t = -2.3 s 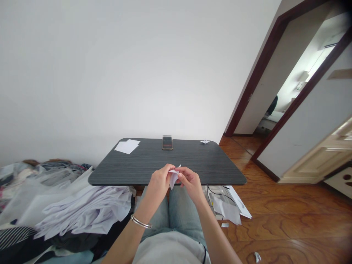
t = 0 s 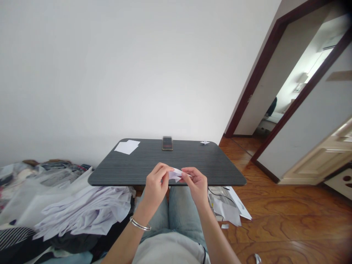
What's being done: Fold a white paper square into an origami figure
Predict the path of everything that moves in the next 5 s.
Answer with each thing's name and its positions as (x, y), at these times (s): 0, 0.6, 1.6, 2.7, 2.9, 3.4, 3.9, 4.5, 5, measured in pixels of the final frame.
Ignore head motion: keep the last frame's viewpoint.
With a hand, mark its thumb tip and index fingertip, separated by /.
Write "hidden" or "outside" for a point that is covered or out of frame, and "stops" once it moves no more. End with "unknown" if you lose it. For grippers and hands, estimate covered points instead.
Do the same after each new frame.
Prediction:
folded white origami paper: (175, 175) (176, 172) (177, 171) (180, 168) (178, 169) (177, 173) (178, 173) (177, 171) (175, 172)
left hand: (167, 171)/(175, 172) (170, 172)/(173, 162) (176, 172)/(176, 168) (174, 173)/(173, 171) (172, 172)/(173, 172) (178, 177)/(175, 170) (175, 174)/(176, 171) (172, 176)/(176, 175) (170, 181)/(177, 177)
right hand: (182, 173)/(181, 171) (184, 171)/(182, 169) (185, 178)/(183, 176) (188, 173)/(187, 172) (186, 173)/(185, 171) (183, 172)/(185, 170) (183, 173)/(184, 174) (181, 174)/(181, 173) (180, 178)/(177, 179)

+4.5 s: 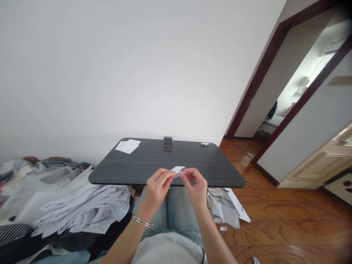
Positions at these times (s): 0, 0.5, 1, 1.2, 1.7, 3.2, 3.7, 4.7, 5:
folded white origami paper: (178, 171) (176, 172) (175, 172) (175, 171) (175, 171) (175, 168) (173, 165) (172, 162) (174, 162)
left hand: (173, 176)/(176, 175) (170, 181)/(178, 177) (167, 176)/(171, 170) (166, 176)/(169, 174) (170, 177)/(170, 177) (174, 171)/(176, 160) (176, 171)/(172, 157) (173, 168)/(171, 157) (173, 170)/(173, 159)
right hand: (182, 174)/(182, 173) (181, 178)/(178, 179) (183, 178)/(177, 180) (183, 177)/(177, 179) (178, 177)/(178, 178) (179, 173)/(181, 174) stops

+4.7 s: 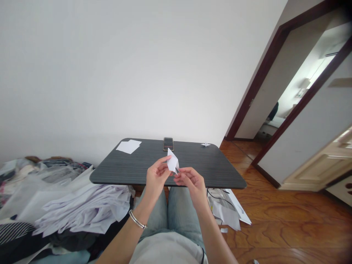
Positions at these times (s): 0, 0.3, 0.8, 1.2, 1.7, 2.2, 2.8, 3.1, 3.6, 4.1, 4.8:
folded white origami paper: (173, 162) (174, 163) (176, 166) (178, 167) (177, 168) (176, 167) (175, 170) (175, 169) (179, 175) (179, 179) (179, 175)
left hand: (173, 168)/(171, 157) (174, 170)/(173, 159) (171, 171)/(177, 163) (175, 171)/(178, 163) (173, 170)/(176, 169) (173, 173)/(177, 172) (172, 171)/(175, 169) (172, 171)/(176, 167) (176, 172)/(179, 171) (177, 174)/(179, 174) (173, 173)/(177, 170)

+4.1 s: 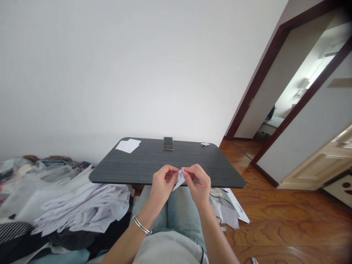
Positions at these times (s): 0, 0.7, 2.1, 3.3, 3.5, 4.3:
folded white origami paper: (179, 178) (179, 174) (177, 171) stops
left hand: (177, 173)/(179, 173) (173, 172)/(177, 170) (174, 171)/(176, 169) (178, 173)/(175, 170) (177, 174)/(174, 166) (175, 173)/(178, 167)
right hand: (184, 171)/(181, 171) (183, 172)/(182, 171) (184, 176)/(181, 178) (181, 174)/(180, 175) (181, 173)/(184, 173) (183, 172)/(181, 170)

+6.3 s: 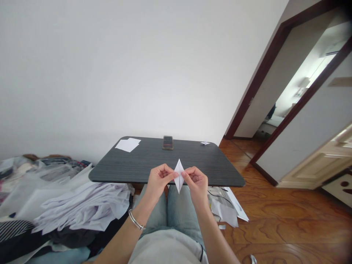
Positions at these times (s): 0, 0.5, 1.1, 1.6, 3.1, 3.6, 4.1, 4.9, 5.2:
folded white origami paper: (179, 175) (176, 174) (175, 177) (174, 176) (173, 180) (175, 173) stops
left hand: (181, 174)/(173, 177) (176, 171)/(171, 167) (176, 171)/(167, 177) (175, 172)/(171, 171) (173, 173)/(171, 178) (173, 177)/(170, 164) (173, 172)/(170, 164) (177, 176)/(173, 167) (177, 174)/(173, 166)
right hand: (182, 171)/(184, 175) (180, 171)/(180, 169) (178, 173)/(176, 178) (177, 172)/(176, 179) (176, 175)/(177, 181) (183, 170)/(180, 175) (175, 174)/(175, 179) (179, 170)/(181, 178) (179, 170)/(179, 178)

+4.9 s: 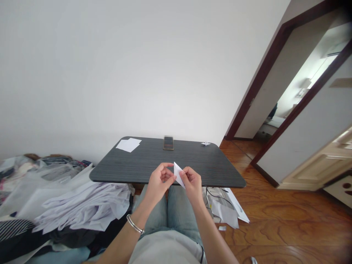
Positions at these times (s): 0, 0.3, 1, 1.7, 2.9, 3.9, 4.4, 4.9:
left hand: (178, 177)/(174, 167) (177, 174)/(174, 167) (176, 174)/(171, 166) (174, 172)/(169, 169) (174, 173)/(174, 169) (179, 183)/(176, 175) (173, 180)/(176, 177) (172, 181)/(174, 182)
right hand: (180, 171)/(181, 179) (179, 171)/(179, 179) (180, 171)/(179, 177) (180, 172)/(178, 176) (179, 173)/(180, 171) (181, 175)/(179, 176) (180, 176)/(179, 177) (176, 179)/(176, 169)

